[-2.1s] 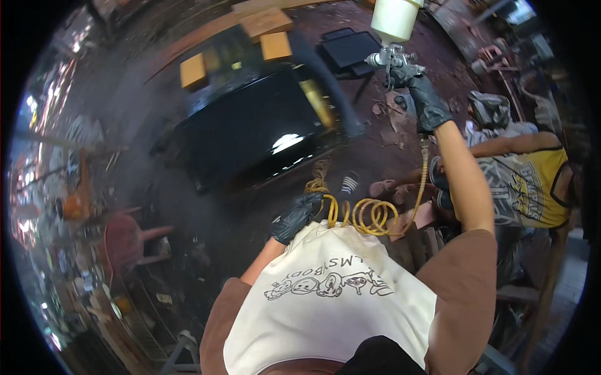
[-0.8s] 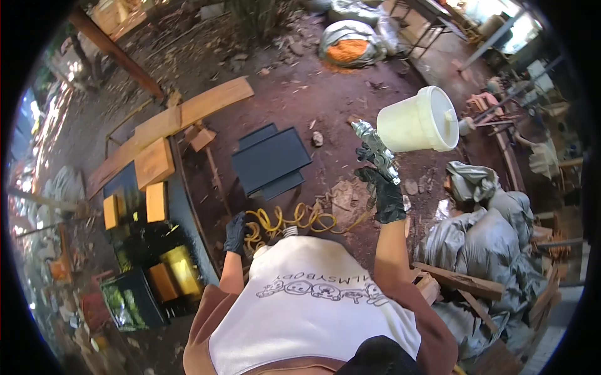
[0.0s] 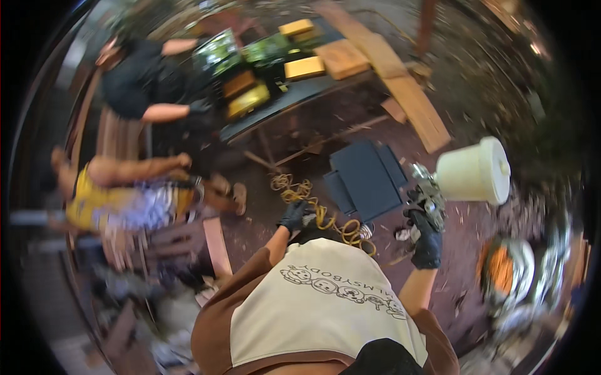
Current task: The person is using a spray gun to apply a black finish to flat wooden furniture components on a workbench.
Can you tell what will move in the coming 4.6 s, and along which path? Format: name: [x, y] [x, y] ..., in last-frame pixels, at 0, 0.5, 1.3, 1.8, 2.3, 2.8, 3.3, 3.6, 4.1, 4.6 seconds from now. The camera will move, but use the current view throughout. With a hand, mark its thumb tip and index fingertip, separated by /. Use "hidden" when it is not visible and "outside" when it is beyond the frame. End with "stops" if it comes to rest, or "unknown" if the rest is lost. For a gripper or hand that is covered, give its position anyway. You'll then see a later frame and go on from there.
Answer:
spray gun with white cup: [451, 178] [437, 187] [402, 192] [402, 187] [392, 222] [386, 225] [374, 229] [367, 231] [361, 243] [372, 232]
yellow coiled air hose: [324, 217] [335, 247] [331, 227] [326, 229] [318, 236] [321, 238] [316, 244] [314, 241] [311, 245] [319, 244]
left hand: [303, 199]/[307, 203] [322, 240]/[322, 241] [342, 236]/[341, 238] [335, 238]/[334, 239] [333, 245]/[331, 245] [336, 253]/[333, 248] [333, 260]/[333, 259] [335, 264]/[331, 262] [331, 262]/[328, 259] [333, 256]/[333, 255]
right hand: [413, 212]/[414, 201] [404, 237]/[410, 229] [418, 231]/[409, 219] [413, 228]/[403, 220] [403, 255]/[400, 253] [397, 257]/[393, 256] [377, 267]/[373, 266] [373, 272]/[369, 272] [370, 280]/[366, 279] [392, 265]/[388, 264]

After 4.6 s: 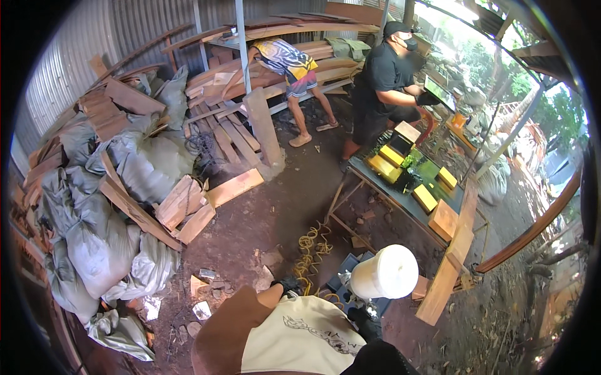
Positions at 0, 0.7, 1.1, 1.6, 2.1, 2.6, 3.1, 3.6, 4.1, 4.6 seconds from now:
right hand: [350, 311]/[349, 308] [351, 319]/[351, 314] [346, 320]/[348, 314] [347, 314]/[350, 308] [349, 312]/[352, 303] [351, 311]/[353, 304] [351, 310]/[354, 302] [354, 306]/[354, 300] [351, 307]/[353, 299] [359, 307]/[359, 299]

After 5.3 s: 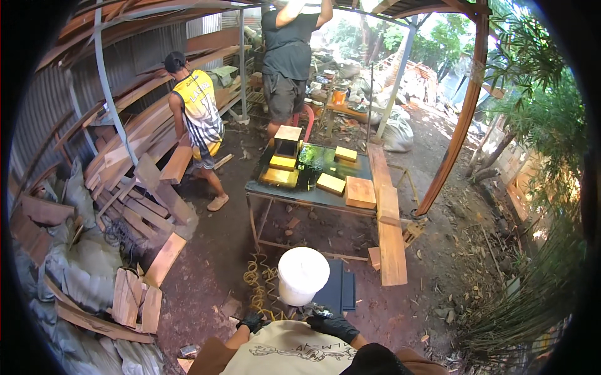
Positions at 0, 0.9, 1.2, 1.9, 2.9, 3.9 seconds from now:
spray gun with white cup: [299, 287] [301, 287] [301, 287] [307, 287] [337, 287] [383, 279]
yellow coiled air hose: [260, 292] [261, 289] [261, 291] [265, 296] [276, 304] [289, 309]
left hand: [268, 321]/[264, 316] [267, 320]/[265, 317] [267, 320]/[264, 316] [264, 321]/[267, 315] [278, 331]/[279, 321] [284, 323]/[283, 319]
right hand: [307, 318]/[305, 310] [309, 317]/[307, 309] [310, 318]/[308, 308] [314, 323]/[310, 314] [338, 317]/[332, 311] [373, 304]/[370, 297]

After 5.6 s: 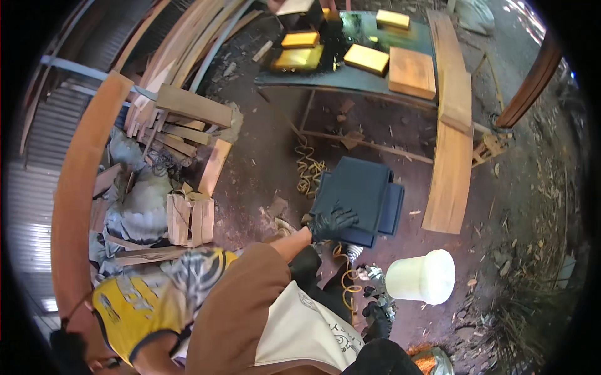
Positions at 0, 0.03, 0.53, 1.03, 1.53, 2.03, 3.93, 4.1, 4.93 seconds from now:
spray gun with white cup: [400, 279] [400, 278] [355, 232] [222, 119] [212, 77] [230, 82] hidden outside outside
yellow coiled air hose: [344, 267] [343, 266] [258, 229] [182, 171] [174, 133] [196, 102] [250, 145] [248, 135] [258, 78]
dark grey rectangular panel: [352, 194] [351, 193] [239, 149] [154, 126] [158, 52] outside [290, 3] stops
left hand: [341, 224]/[355, 216] [340, 215]/[354, 207] [217, 147]/[211, 135] [139, 132]/[140, 126] [137, 75]/[146, 69] [247, 5]/[255, 4] [260, 112]/[266, 119] [249, 109]/[252, 119] [194, 76]/[195, 81]
right hand: [371, 305]/[372, 304] [371, 304]/[373, 302] [321, 268]/[326, 258] [202, 161]/[219, 146] [193, 112]/[205, 105] [202, 104]/[221, 100] unknown

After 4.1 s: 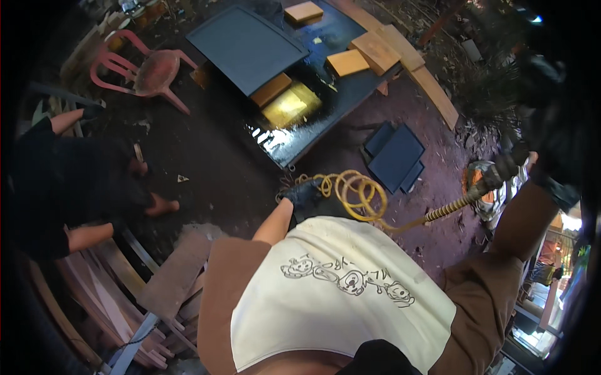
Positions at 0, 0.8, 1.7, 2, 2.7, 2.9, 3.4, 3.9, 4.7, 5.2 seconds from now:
spray gun with white cup: [540, 89] outside outside outside outside outside outside [344, 25] [323, 39] [356, 66]
yellow coiled air hose: [355, 193] [309, 147] [328, 144] [333, 155] [347, 157] [334, 140] [319, 151] [261, 209] [210, 180] [185, 117]
left hand: [322, 180]/[327, 184] [266, 213]/[272, 216] [294, 209]/[302, 214] [282, 215]/[284, 217] [287, 217]/[295, 227] [299, 211]/[308, 220] [262, 227]/[274, 237] [188, 234]/[191, 247] [146, 177]/[146, 184] [156, 90]/[151, 99]

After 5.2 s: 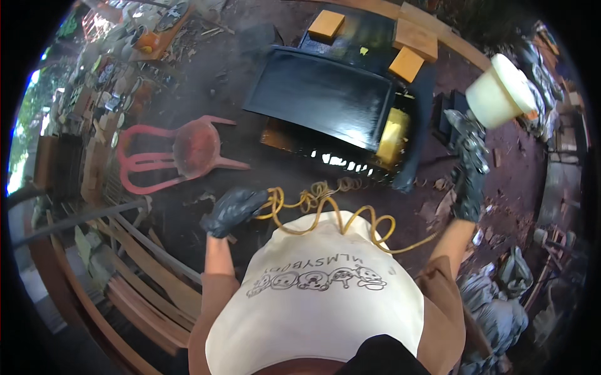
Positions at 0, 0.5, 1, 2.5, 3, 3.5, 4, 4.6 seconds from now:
spray gun with white cup: [485, 106] [481, 187] [441, 162] [307, 159] [320, 79] [329, 44] [318, 122] [417, 172]
yellow coiled air hose: [324, 208] [286, 177] [288, 184] [256, 81] [240, 72] [244, 74] [244, 91] [282, 180]
left hand: [265, 195]/[258, 205] [249, 132]/[253, 138] [255, 148]/[256, 151] [291, 61]/[281, 64] [274, 67]/[269, 70] [273, 67]/[272, 74] [277, 79]/[273, 84] [294, 165]/[279, 165]
right hand: [472, 141]/[469, 136] [441, 199]/[439, 201] [400, 186]/[406, 182] [262, 127]/[267, 144] [278, 70]/[286, 73] [293, 42]/[298, 45] [278, 110]/[280, 115] [370, 173]/[370, 179]

